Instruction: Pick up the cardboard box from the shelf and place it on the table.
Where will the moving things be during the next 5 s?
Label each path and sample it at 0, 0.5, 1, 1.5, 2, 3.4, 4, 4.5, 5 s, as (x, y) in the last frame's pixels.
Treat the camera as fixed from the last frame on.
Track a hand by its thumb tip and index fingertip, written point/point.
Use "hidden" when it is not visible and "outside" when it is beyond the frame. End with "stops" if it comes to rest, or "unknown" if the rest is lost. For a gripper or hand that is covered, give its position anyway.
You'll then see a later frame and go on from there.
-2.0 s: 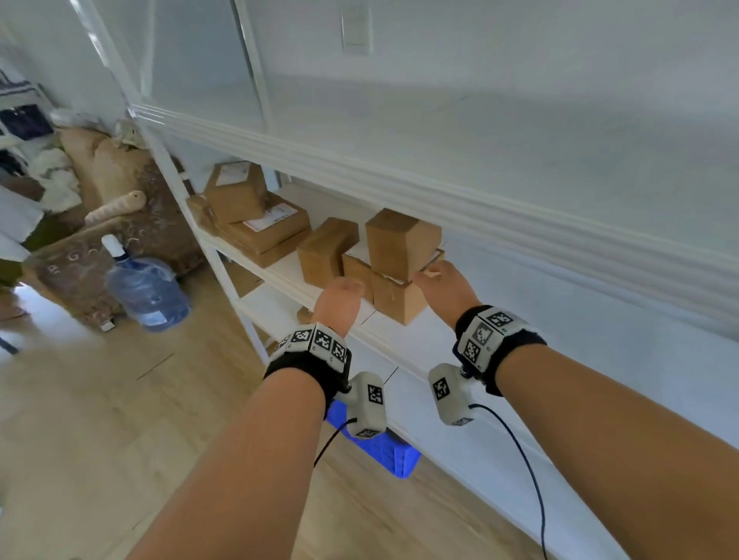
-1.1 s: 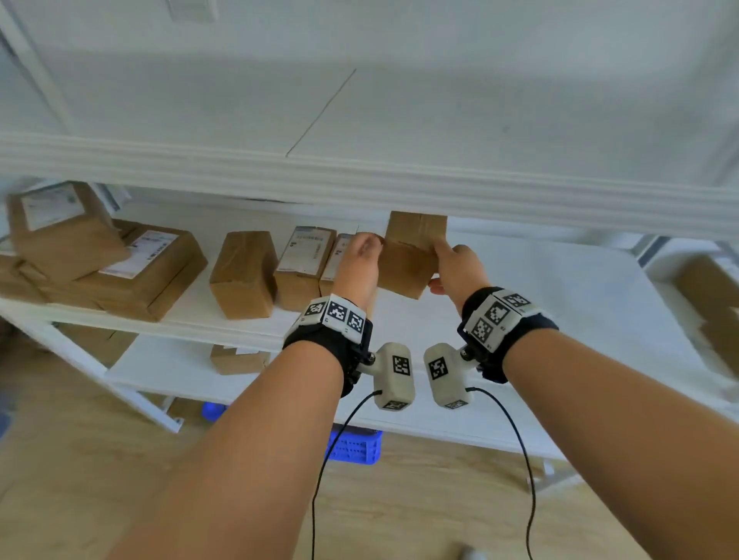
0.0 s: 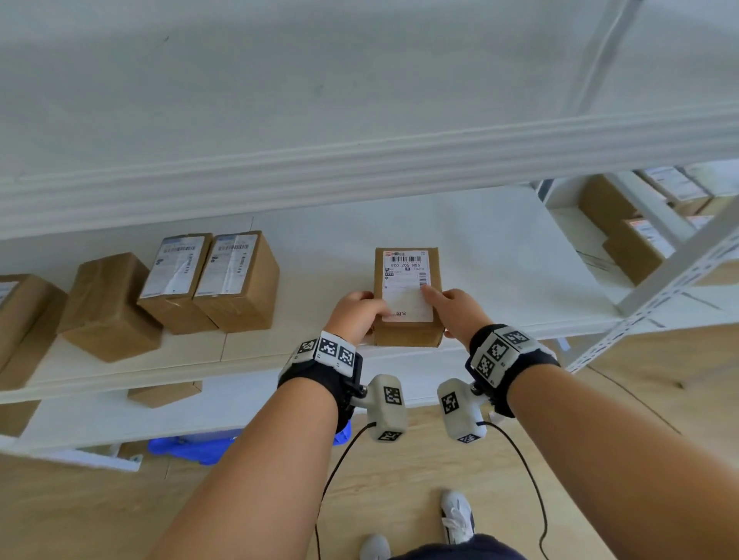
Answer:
cardboard box with red-marked white label: (408, 296) (560, 349) outside outside outside outside stops
left hand: (391, 312)/(391, 308) (539, 368)/(536, 352) outside outside outside outside/(707, 264) (648, 396)/(613, 385) (490, 482)/(475, 474) (316, 418)/(294, 412)
right hand: (425, 286)/(429, 308) (580, 341)/(586, 358) outside outside outside outside (709, 335)/(709, 343) (533, 393)/(518, 388) (347, 346)/(334, 328)

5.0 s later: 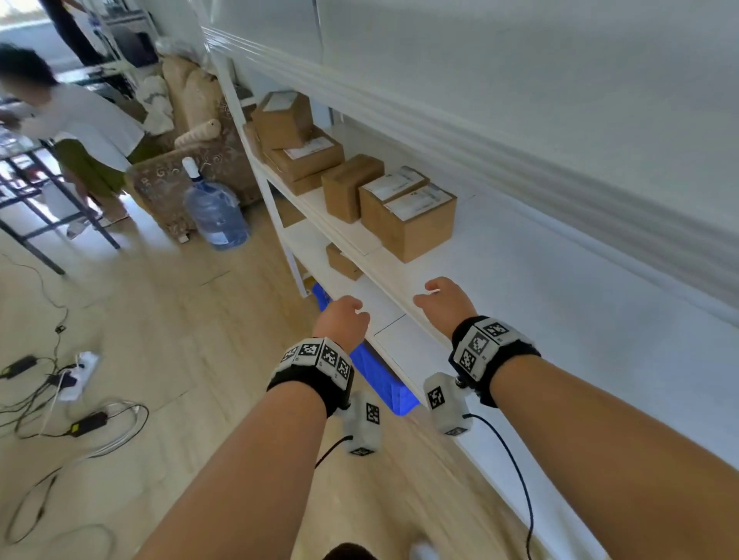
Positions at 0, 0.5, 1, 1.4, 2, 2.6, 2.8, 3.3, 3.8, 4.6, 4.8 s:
taped cardboard box with blue-marked label: (418, 221) (418, 221) (425, 215) (430, 244) (521, 363) outside outside outside outside outside outside
left hand: (362, 313)/(358, 303) (365, 214)/(367, 212) (386, 208)/(390, 212) (414, 211)/(407, 239) (507, 331)/(489, 332) outside outside outside outside outside outside
right hand: (418, 297)/(427, 285) (418, 232)/(435, 226) (414, 216)/(418, 233) (440, 232)/(429, 255) (534, 340)/(524, 368) outside outside unknown

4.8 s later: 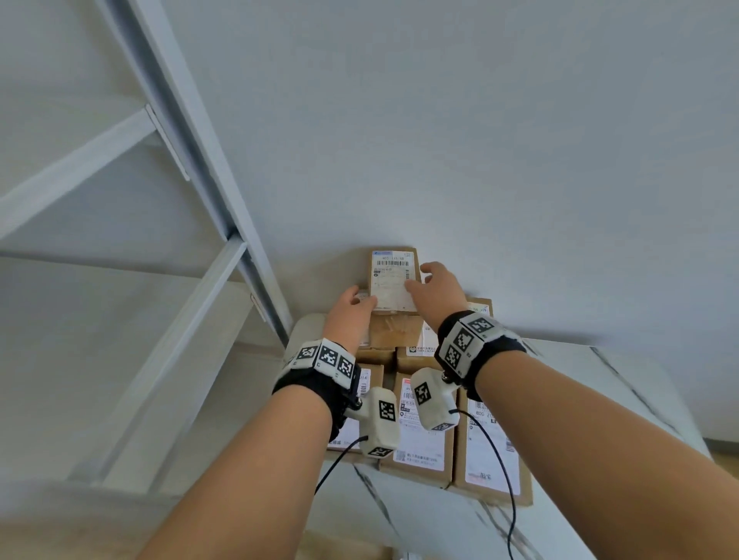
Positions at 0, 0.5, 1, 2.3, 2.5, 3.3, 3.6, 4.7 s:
left hand: (375, 296)/(363, 284) (315, 371)/(310, 359) outside outside outside outside outside outside
right hand: (412, 279)/(422, 265) (354, 326)/(351, 308) (212, 519)/(216, 493) outside outside outside outside outside

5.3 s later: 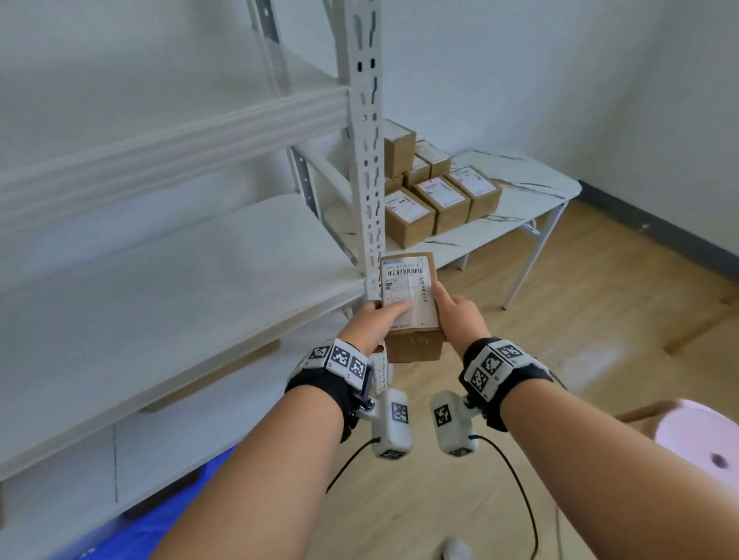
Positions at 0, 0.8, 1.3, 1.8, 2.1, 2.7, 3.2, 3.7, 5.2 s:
taped cardboard box with blue-marked label: (411, 305) (497, 185) (463, 139) (427, 122) (415, 130) (418, 124) (419, 134) stops
left hand: (419, 296)/(406, 302) (504, 174)/(492, 181) (470, 133)/(463, 139) (432, 122)/(425, 133) (420, 128)/(417, 136) (412, 133)/(402, 134) (406, 186)/(394, 187) (401, 274)/(401, 285) outside
right hand: (434, 282)/(426, 304) (520, 166)/(511, 178) (482, 124)/(476, 133) (446, 112)/(441, 123) (437, 120)/(429, 122) (433, 116)/(424, 114) (416, 155)/(405, 155) (413, 227)/(405, 232) outside

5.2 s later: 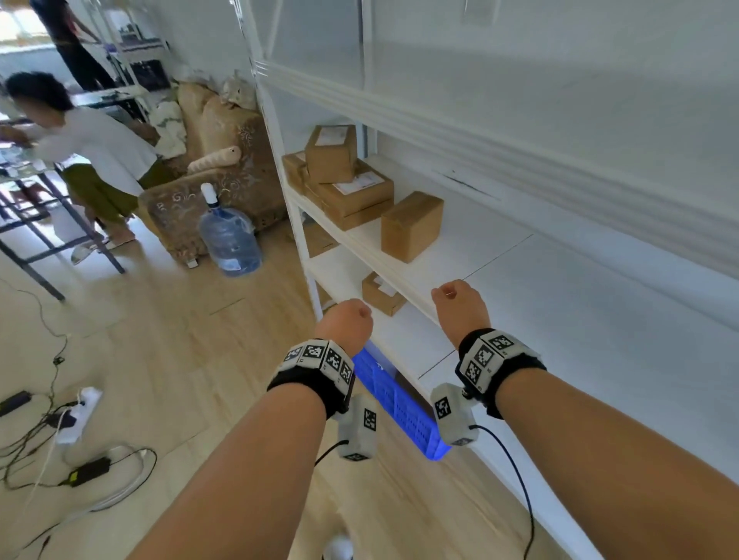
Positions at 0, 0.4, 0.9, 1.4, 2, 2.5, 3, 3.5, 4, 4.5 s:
flat cardboard box with blue-marked label: (411, 225) (411, 225) (409, 223) (421, 227) (412, 234) (426, 244) (479, 329) outside outside hidden
left hand: (359, 316)/(367, 320) (350, 265)/(356, 269) (381, 214)/(383, 208) (399, 216)/(394, 234) (395, 233)/(391, 231) (398, 257)/(409, 245) (455, 325)/(460, 319) outside outside unknown
right hand: (438, 289)/(440, 290) (415, 263)/(419, 267) (425, 220)/(432, 223) (437, 227)/(437, 228) (422, 231)/(414, 249) (432, 255)/(431, 263) (486, 354)/(493, 357) outside outside unknown

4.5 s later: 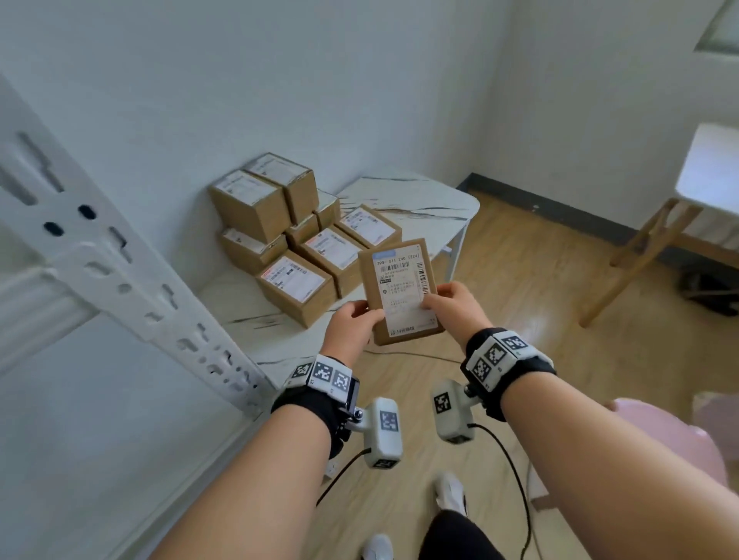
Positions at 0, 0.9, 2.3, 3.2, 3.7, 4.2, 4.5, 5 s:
flat cardboard box with blue-marked label: (401, 291) (311, 220) (306, 322) hidden hidden hidden hidden hidden
left hand: (383, 310)/(378, 303) (297, 276)/(295, 261) outside unknown
right hand: (422, 300)/(429, 291) (329, 246)/(315, 234) (219, 524)/(197, 521) outside unknown

